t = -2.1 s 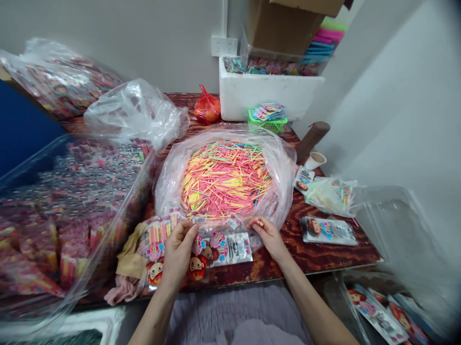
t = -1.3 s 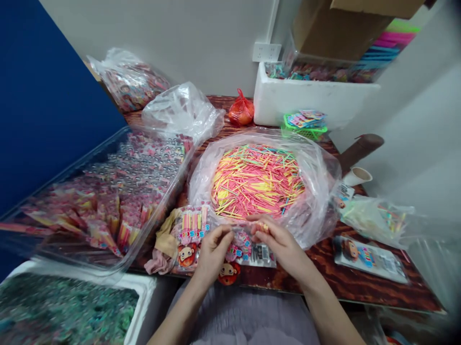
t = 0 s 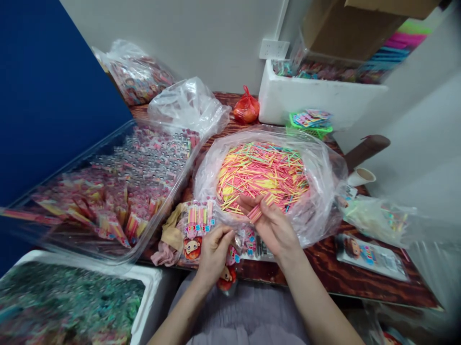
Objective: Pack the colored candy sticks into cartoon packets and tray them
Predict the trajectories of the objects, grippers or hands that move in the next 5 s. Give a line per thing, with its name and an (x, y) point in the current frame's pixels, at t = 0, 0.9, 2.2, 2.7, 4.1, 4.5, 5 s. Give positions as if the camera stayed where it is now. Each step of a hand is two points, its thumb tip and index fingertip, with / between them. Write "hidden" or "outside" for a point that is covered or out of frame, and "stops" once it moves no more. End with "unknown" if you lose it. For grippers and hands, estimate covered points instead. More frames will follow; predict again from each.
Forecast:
cartoon candy packet: (229, 266) (232, 250) (237, 251) (231, 262) (207, 232) (206, 229) (206, 229)
small bunch of colored candy sticks: (256, 210) (247, 222) (242, 233) (234, 246) (208, 215) stops
small bunch of pink and green candy sticks: hidden hidden hidden hidden (289, 186) (283, 190) (274, 202)
left hand: (234, 231)/(236, 239) (236, 231)/(241, 230) (238, 229)/(242, 225) (235, 232)/(234, 229) (204, 211)/(195, 196) (272, 198)/(263, 179) (273, 187)/(275, 181)
right hand: (262, 200)/(257, 202) (242, 221)/(238, 217) (245, 219)/(243, 220) (271, 222)/(262, 214) (283, 190)/(284, 194) (277, 193)/(276, 198) (270, 210)/(262, 209)

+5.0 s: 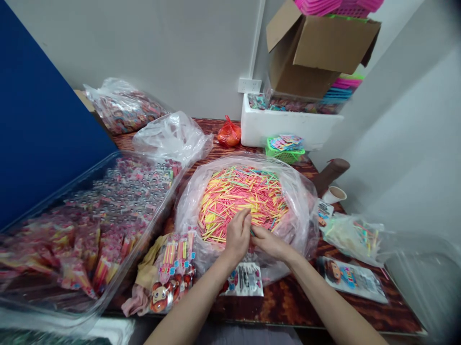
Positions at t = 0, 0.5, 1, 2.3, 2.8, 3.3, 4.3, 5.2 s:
cartoon candy packet: (241, 280) (241, 280) (241, 280) (236, 276) (213, 274) (206, 274) hidden (210, 282)
small bunch of pink and green candy sticks: (253, 230) (260, 233) (269, 244) (263, 245) (264, 245) (264, 246) (263, 247) (256, 222)
left hand: (250, 216)/(253, 208) (251, 234)/(254, 220) (236, 265)/(236, 255) (227, 251)/(228, 259) (218, 241)/(220, 242) (211, 238)/(211, 247) unknown
right hand: (250, 239)/(242, 238) (256, 238)/(253, 240) (264, 242)/(262, 245) (259, 245)/(255, 247) (259, 245)/(255, 247) (258, 246)/(255, 247) (257, 245)/(253, 247) (254, 223)/(252, 228)

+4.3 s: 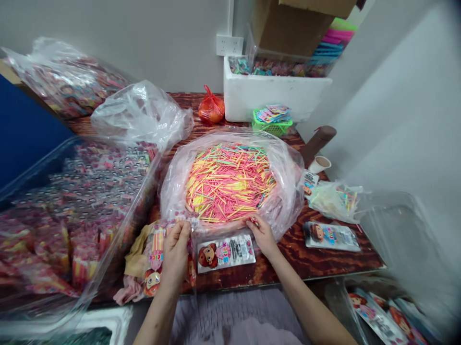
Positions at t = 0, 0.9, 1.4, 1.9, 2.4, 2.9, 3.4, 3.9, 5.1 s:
cartoon candy packet: hidden (197, 263) (200, 266) (195, 260) (191, 260) (175, 260) (169, 256) (171, 244) (176, 247)
small bunch of pink and green candy sticks: (252, 221) (245, 198) (217, 203) (217, 211) (208, 219) (190, 236) (176, 233) (175, 228) (175, 232)
right hand: (246, 221)/(243, 223) (241, 201)/(240, 206) (212, 193)/(211, 196) (205, 212)/(202, 217) (195, 225)/(193, 219) (183, 235)/(178, 236) (215, 221)/(212, 224) (249, 200)/(245, 202) (245, 195)/(248, 197)

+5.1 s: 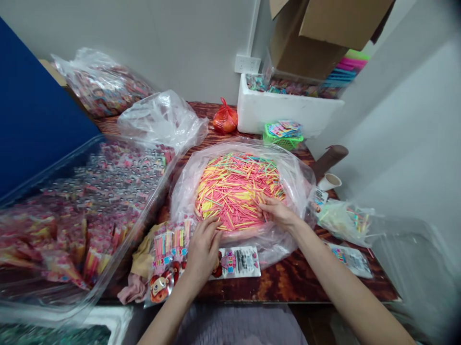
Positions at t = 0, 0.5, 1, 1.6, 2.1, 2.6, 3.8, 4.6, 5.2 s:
small bunch of pink and yellow candy sticks: (260, 200) (251, 218) (249, 217) (264, 225) (262, 232) (261, 231) (259, 231) (255, 209) (240, 227)
left hand: (220, 231)/(224, 224) (245, 198)/(250, 196) (249, 208)/(255, 207) (240, 247)/(241, 244) (240, 258)/(239, 250) (235, 244)/(236, 248) (225, 238)/(230, 238) (225, 236)/(229, 233) (223, 234)/(228, 233)
right hand: (256, 205)/(258, 208) (246, 228)/(248, 226) (247, 233)/(249, 232) (257, 226)/(254, 225) (254, 231)/(251, 234) (254, 231)/(252, 234) (252, 231)/(250, 232) (254, 211)/(253, 216) (235, 232)/(234, 235)

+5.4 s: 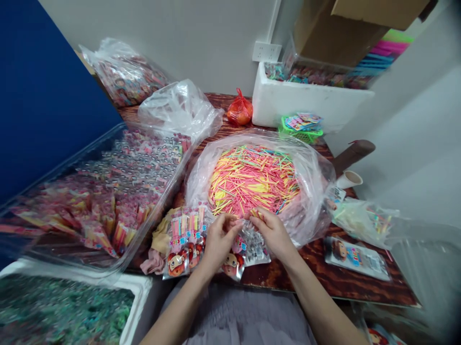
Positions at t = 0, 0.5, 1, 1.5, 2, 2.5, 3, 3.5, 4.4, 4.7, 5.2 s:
cartoon candy packet: (235, 256) (230, 251) (228, 251) (227, 252) (224, 249) (198, 247) (196, 239) (195, 239) (196, 234) stops
small bunch of pink and yellow candy sticks: (254, 213) (269, 208) (248, 206) (253, 213) (237, 217) (202, 228) (197, 222) stops
small bunch of pink candy sticks: hidden hidden hidden hidden hidden hidden hidden hidden (263, 195) (268, 192) (271, 214)
left hand: (240, 223)/(238, 221) (232, 230)/(236, 232) (231, 230)/(236, 230) (230, 232)/(232, 231) (224, 230)/(227, 229) (196, 224)/(196, 222) (183, 213)/(176, 206) (184, 216)/(178, 208) (264, 196)/(263, 181) (251, 209)/(251, 197) (256, 228)/(258, 212)
right hand: (248, 216)/(248, 223) (259, 206)/(255, 208) (247, 197)/(241, 202) (253, 206)/(247, 209) (236, 216)/(232, 207) (241, 215)/(234, 212) (252, 200)/(254, 196) (260, 193)/(257, 193) (260, 199)/(256, 201) (264, 196)/(263, 201) (266, 213)/(262, 215)

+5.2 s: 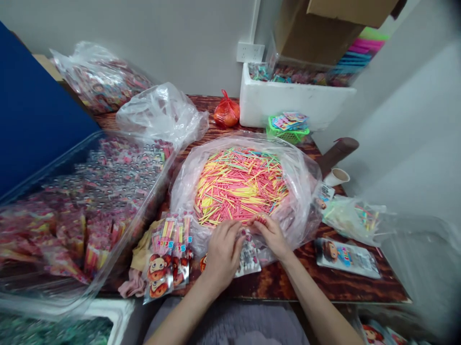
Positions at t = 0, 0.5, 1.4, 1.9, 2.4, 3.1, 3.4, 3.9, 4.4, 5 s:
cartoon candy packet: (246, 258) (246, 258) (230, 258) (218, 260) (216, 259) (214, 259) (212, 261) (198, 264) (180, 244) (179, 235)
small bunch of pink candy sticks: (259, 220) (262, 226) (256, 227) (249, 228) (248, 216) (232, 220) (213, 239) (197, 250) (178, 231) (179, 224)
left hand: (243, 238)/(245, 221) (228, 243)/(228, 239) (215, 236)/(222, 230) (212, 238)/(219, 232) (209, 240)/(218, 233) (213, 239)/(219, 239) (208, 239)/(215, 236) (190, 236)/(193, 233) (181, 242)/(167, 222) (185, 237)/(174, 217)
right hand: (254, 220)/(250, 222) (256, 225)/(251, 227) (250, 227)/(244, 227) (244, 227)/(238, 227) (242, 215)/(237, 217) (229, 214)/(226, 215) (220, 221)/(215, 212) (206, 236)/(201, 226) (245, 197)/(241, 196) (237, 192)/(236, 193)

